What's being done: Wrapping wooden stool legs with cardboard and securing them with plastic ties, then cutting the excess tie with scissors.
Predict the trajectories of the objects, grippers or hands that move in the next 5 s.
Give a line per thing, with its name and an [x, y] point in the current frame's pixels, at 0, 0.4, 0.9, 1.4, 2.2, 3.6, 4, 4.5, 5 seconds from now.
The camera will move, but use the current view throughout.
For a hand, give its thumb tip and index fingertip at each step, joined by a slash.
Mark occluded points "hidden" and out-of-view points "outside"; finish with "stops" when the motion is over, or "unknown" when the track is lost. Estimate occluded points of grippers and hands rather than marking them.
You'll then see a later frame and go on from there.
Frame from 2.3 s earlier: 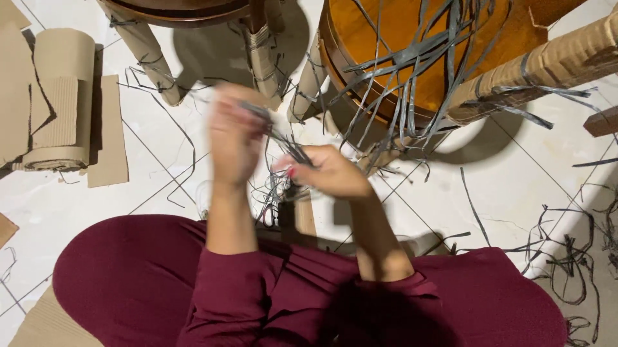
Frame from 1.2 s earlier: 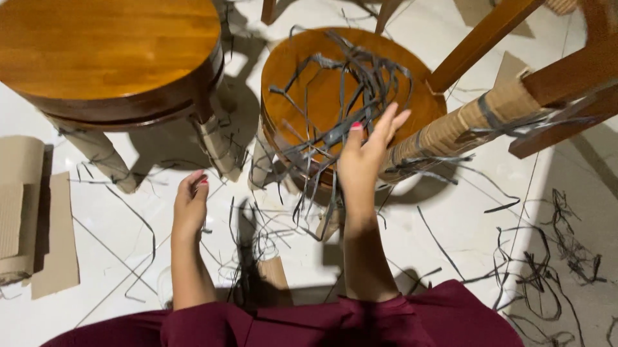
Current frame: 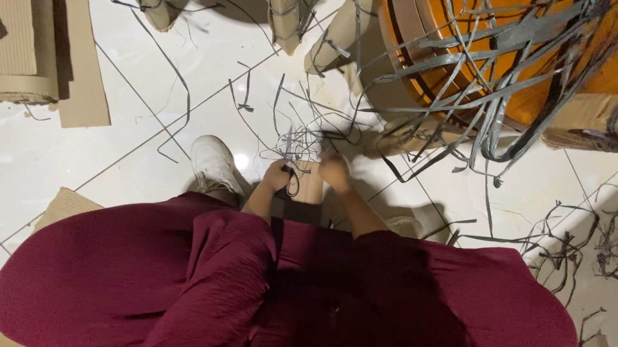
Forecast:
thin grey plastic tie: hidden hidden hidden [307, 140] [304, 142] [350, 133] [315, 135] [289, 132] [359, 152]
left hand: [289, 174]/[289, 166] [280, 162]/[287, 158] [264, 157]/[260, 140] [273, 155]/[278, 142] [281, 150]/[286, 133] [344, 137]/[354, 123] [319, 125]/[319, 120] [307, 116]/[309, 110] [341, 156]/[347, 145]
right hand: [327, 165]/[319, 157] [316, 149]/[312, 138] [321, 165]/[323, 146] [333, 149]/[328, 146] [320, 151]/[317, 144] [359, 136]/[353, 110] [322, 147]/[307, 138] [293, 153]/[287, 155] [367, 172]/[375, 168]

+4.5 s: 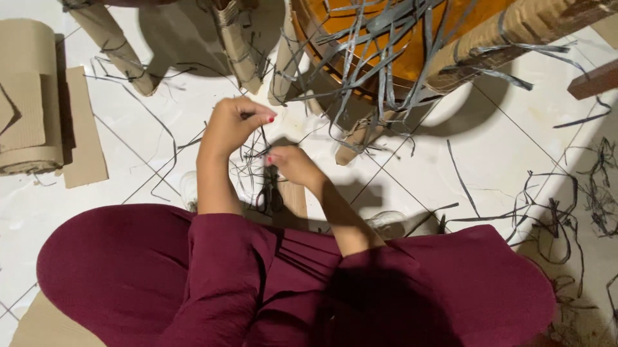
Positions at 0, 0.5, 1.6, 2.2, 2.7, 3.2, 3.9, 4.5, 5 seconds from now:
thin grey plastic tie: [265, 140] [343, 154] [337, 150] [325, 143] [330, 155] [326, 161] [324, 156] [323, 160] [333, 159]
left hand: [272, 120]/[273, 115] [323, 157]/[327, 147] [335, 154]/[337, 138] [319, 133]/[321, 123] [332, 154]/[333, 144] [334, 158]/[332, 140] [333, 157]/[332, 140] [312, 139]/[314, 139] [323, 163]/[318, 156]
right hand: [275, 160]/[271, 163] [359, 173]/[366, 168] [333, 148]/[341, 142] [325, 146]/[335, 140] [331, 158]/[335, 157] [336, 163]/[333, 164] [320, 149]/[329, 155] [318, 159]/[322, 160] [346, 159]/[345, 158]

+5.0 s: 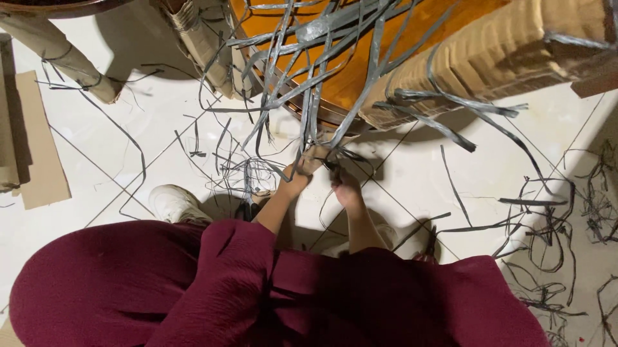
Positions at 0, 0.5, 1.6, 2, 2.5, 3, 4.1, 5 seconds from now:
thin grey plastic tie: [323, 170] [315, 170] [310, 173] [306, 170] [302, 175] [304, 177] [309, 173] [302, 176]
left hand: [312, 176]/[307, 168] [306, 174]/[304, 166] [299, 174]/[296, 169] [297, 182]/[298, 177] [305, 180]/[304, 176] [307, 168]/[304, 166] [305, 174]/[305, 170] [294, 182]/[297, 182]
right hand: [337, 168]/[336, 167] [334, 151]/[335, 160] [330, 165]/[331, 165] [313, 177]/[312, 179] [307, 174]/[305, 171] [301, 181]/[301, 179] [312, 159]/[315, 154] [308, 186]/[307, 185]

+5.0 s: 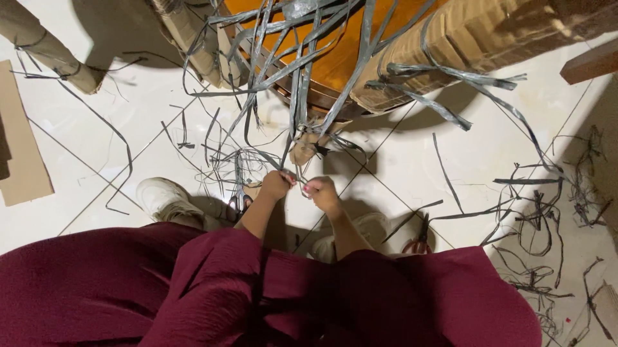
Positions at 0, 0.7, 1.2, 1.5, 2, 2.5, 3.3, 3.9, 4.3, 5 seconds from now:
thin grey plastic tie: [300, 176] [306, 166] [305, 160] [303, 162] [305, 164] [305, 165] [301, 172] stops
left hand: [292, 183]/[295, 183] [273, 155]/[278, 154] [275, 160]/[277, 158] [293, 154]/[290, 164] [300, 167]/[295, 172] [298, 169]/[291, 168] [300, 171]/[296, 168] [295, 176]/[299, 171] [300, 170]/[295, 170] [296, 171]/[297, 173]
right hand: [307, 187]/[305, 186] [324, 168]/[326, 172] [323, 164]/[319, 159] [321, 170]/[320, 164] [317, 161]/[318, 167] [314, 169]/[312, 171] [317, 175]/[315, 181] [308, 174]/[305, 171] [304, 173]/[309, 174] [306, 169]/[305, 168]

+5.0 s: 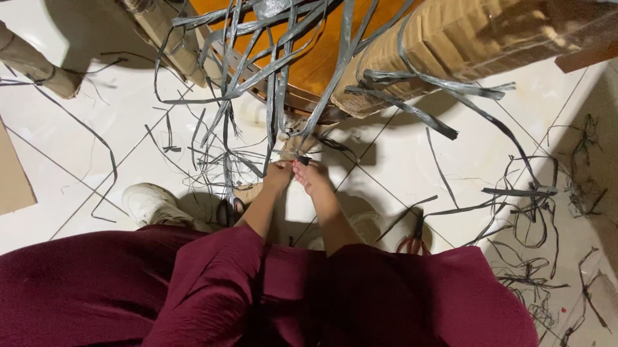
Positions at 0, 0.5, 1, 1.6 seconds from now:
left hand: [289, 164]/[290, 166] [292, 165]/[291, 167] [285, 164]/[291, 164] [285, 154]/[279, 152]
right hand: [299, 162]/[298, 161] [300, 160]/[302, 157] [302, 167]/[305, 162] [321, 158]/[322, 164]

